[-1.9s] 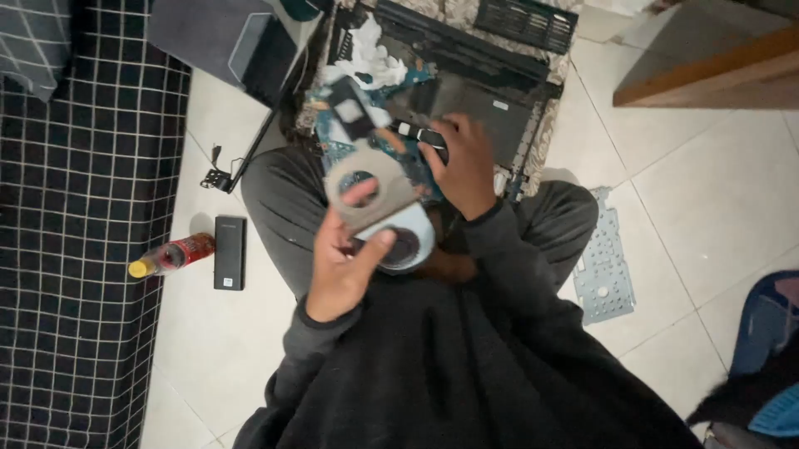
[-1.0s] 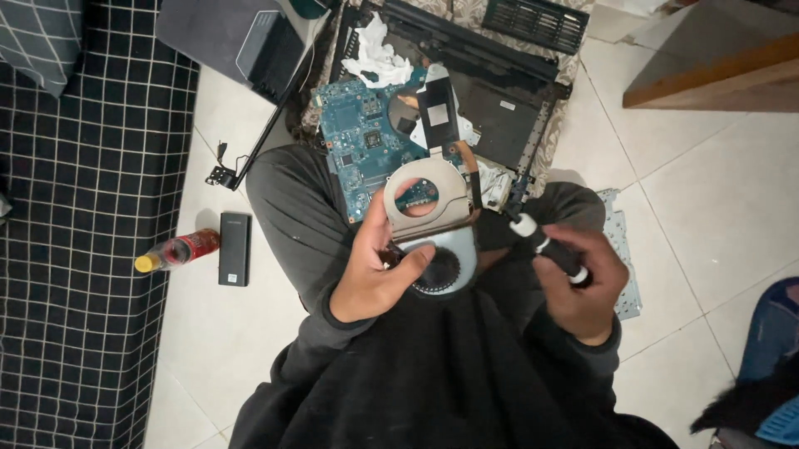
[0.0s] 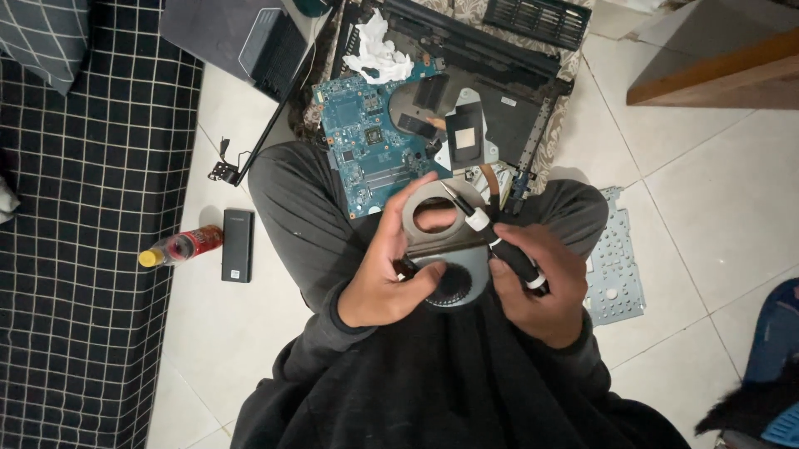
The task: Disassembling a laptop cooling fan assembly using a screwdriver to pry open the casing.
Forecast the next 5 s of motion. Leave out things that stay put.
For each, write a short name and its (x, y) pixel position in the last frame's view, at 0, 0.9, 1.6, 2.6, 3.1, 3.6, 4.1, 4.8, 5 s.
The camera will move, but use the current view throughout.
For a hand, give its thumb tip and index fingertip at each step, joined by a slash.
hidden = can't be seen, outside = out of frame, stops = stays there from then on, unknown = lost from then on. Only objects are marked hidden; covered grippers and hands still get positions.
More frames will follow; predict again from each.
laptop cooling fan and heatsink assembly: (449, 233) (454, 238) (454, 239) (455, 240) (453, 242) (453, 243) (453, 241) (456, 264) (456, 264)
black and white screwdriver: (502, 246) (499, 253) (498, 253) (495, 259) (493, 257) (493, 261) (521, 259) (519, 289) (519, 289)
left hand: (443, 265)/(429, 175) (450, 270)/(429, 179) (452, 271)/(433, 181) (450, 271)/(432, 181) (455, 272)/(439, 182) (453, 275)/(439, 184) (448, 273)/(434, 186) (417, 307)/(453, 204) (416, 306)/(452, 205)
right hand: (493, 256)/(499, 229) (492, 259)/(494, 238) (496, 262)/(492, 237) (488, 261)/(484, 241) (486, 262)/(484, 240) (487, 262)/(485, 238) (523, 270)/(532, 251) (518, 305)/(521, 275) (523, 300)/(526, 273)

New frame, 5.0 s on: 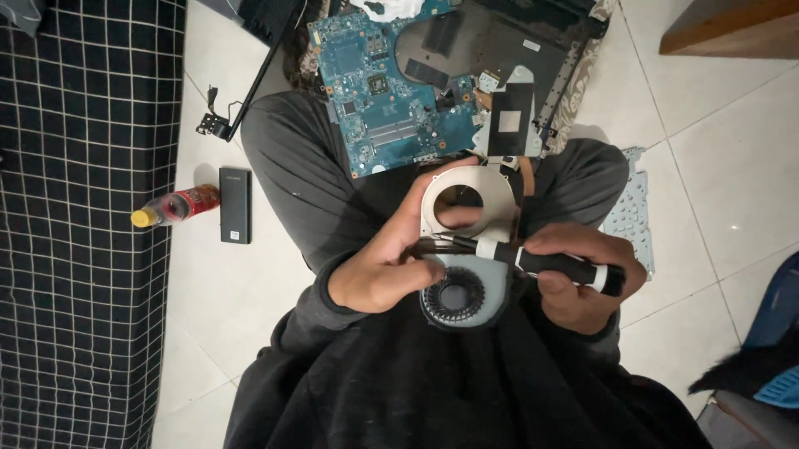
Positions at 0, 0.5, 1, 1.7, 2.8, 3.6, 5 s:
laptop cooling fan and heatsink assembly: (471, 233) (469, 234) (469, 232) (469, 231) (449, 200) (458, 198) (482, 230)
black and white screwdriver: (537, 262) (538, 260) (536, 257) (533, 258) (617, 275) (567, 272) (567, 271)
left hand: (425, 278)/(470, 166) (432, 278)/(468, 164) (431, 278)/(466, 162) (434, 276)/(467, 162) (420, 264)/(428, 136) (392, 239)/(436, 137) (457, 215)/(453, 151)
right hand: (540, 274)/(545, 245) (548, 271)/(547, 246) (542, 270)/(542, 243) (542, 269)/(537, 242) (676, 293)/(634, 262) (559, 271)/(521, 258) (517, 240)/(520, 241)

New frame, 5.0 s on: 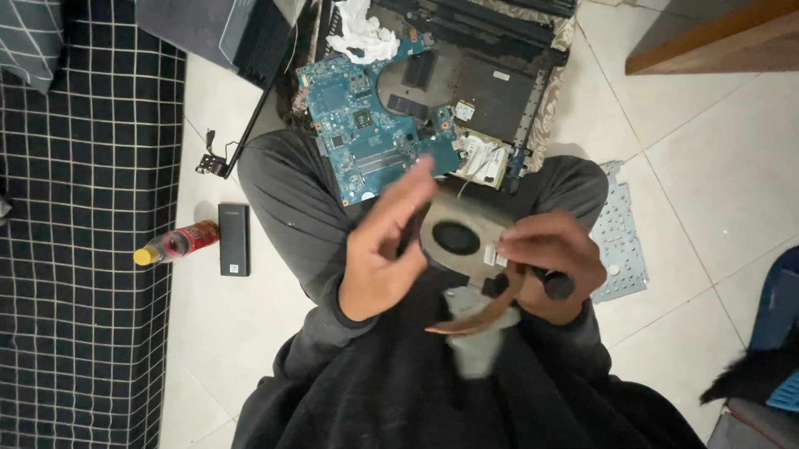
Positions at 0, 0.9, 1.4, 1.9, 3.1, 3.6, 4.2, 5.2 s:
laptop cooling fan and heatsink assembly: (467, 247) (375, 203) (387, 194) (391, 179) (390, 180) (427, 181) (465, 203) (473, 212)
black and white screwdriver: (552, 281) (599, 374) (614, 384) (620, 220) (557, 152) (586, 170) (536, 229) (525, 247)
left hand: (440, 234)/(431, 177) (385, 228)/(390, 204) (399, 221)/(405, 197) (401, 201)/(412, 183) (401, 208)/(407, 178) (441, 204)/(430, 182) (446, 240)/(428, 185) (452, 251)/(455, 196)
right hand: (503, 254)/(504, 255) (584, 430)/(597, 435) outside/(617, 410) (620, 211)/(610, 204) (577, 138)/(552, 143) (639, 152)/(584, 162) (560, 240)/(531, 221) (514, 262)/(527, 235)

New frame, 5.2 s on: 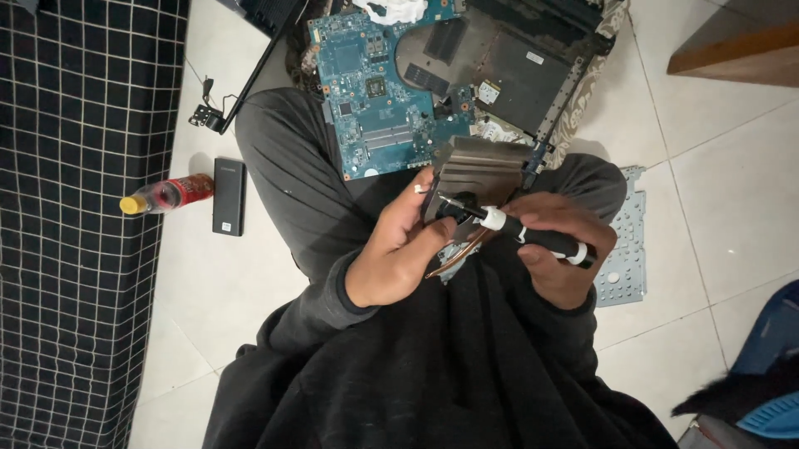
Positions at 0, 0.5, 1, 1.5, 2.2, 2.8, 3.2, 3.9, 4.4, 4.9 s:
left hand: (446, 227)/(458, 168) (453, 228)/(466, 166) (442, 218)/(462, 169) (437, 224)/(450, 177) (440, 222)/(450, 173) (436, 223)/(450, 176) (437, 222)/(450, 173) (437, 215)/(465, 175) (436, 217)/(464, 187) (436, 217)/(466, 190)
right hand: (510, 248)/(529, 221) (517, 249)/(530, 220) (507, 251)/(523, 224) (505, 250)/(526, 227) (502, 250)/(524, 234) (504, 252)/(526, 240) (502, 251)/(522, 239) (504, 256)/(522, 243) (505, 259)/(525, 247) (515, 257)/(534, 244)

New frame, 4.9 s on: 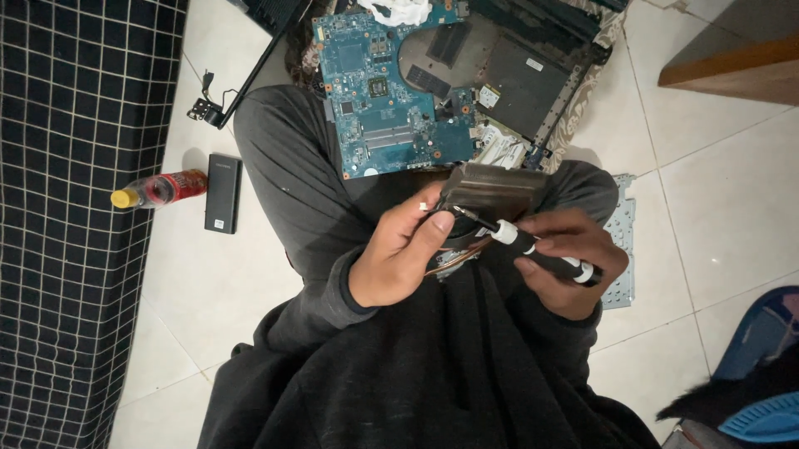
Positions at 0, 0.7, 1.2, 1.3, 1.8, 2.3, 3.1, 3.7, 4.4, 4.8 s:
laptop cooling fan and heatsink assembly: (487, 201) (491, 204) (492, 202) (492, 202) (492, 206) (494, 209) (494, 207) (495, 209) (493, 205) (469, 184)
black and white screwdriver: (532, 247) (528, 251) (530, 250) (530, 250) (532, 255) (541, 258) (548, 257) (546, 264) (541, 289) (513, 269)
left hand: (442, 216)/(473, 190) (447, 223)/(476, 193) (446, 225)/(475, 193) (446, 225)/(476, 192) (451, 230)/(476, 196) (447, 226)/(473, 205) (454, 221)/(477, 204) (452, 228)/(482, 202) (461, 229)/(476, 192) (446, 218)/(458, 176)
right hand: (516, 258)/(535, 247) (512, 266)/(533, 252) (514, 264)/(533, 251) (515, 265)/(534, 251) (516, 270)/(535, 253) (525, 273)/(543, 256) (540, 260)/(553, 249) (534, 266)/(550, 253) (522, 287)/(552, 272) (500, 280)/(527, 263)

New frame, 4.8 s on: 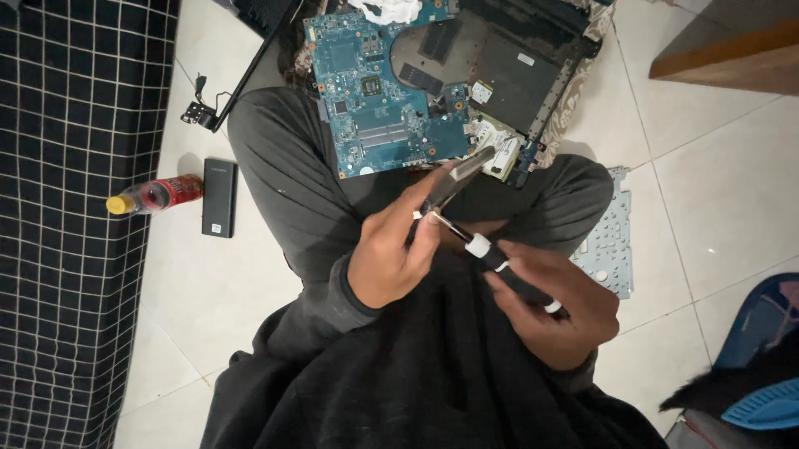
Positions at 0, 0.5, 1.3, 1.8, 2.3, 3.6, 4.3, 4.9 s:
left hand: (434, 218)/(444, 176) (438, 221)/(448, 173) (442, 220)/(450, 172) (440, 223)/(450, 172) (437, 218)/(441, 176) (447, 215)/(456, 171) (442, 212)/(447, 164) (437, 202)/(447, 152)
right hand: (491, 278)/(517, 260) (486, 285)/(498, 260) (505, 279)/(512, 259) (502, 274)/(508, 254) (506, 260)/(501, 244) (506, 267)/(509, 251) (483, 269)/(495, 254) (487, 267)/(495, 244)

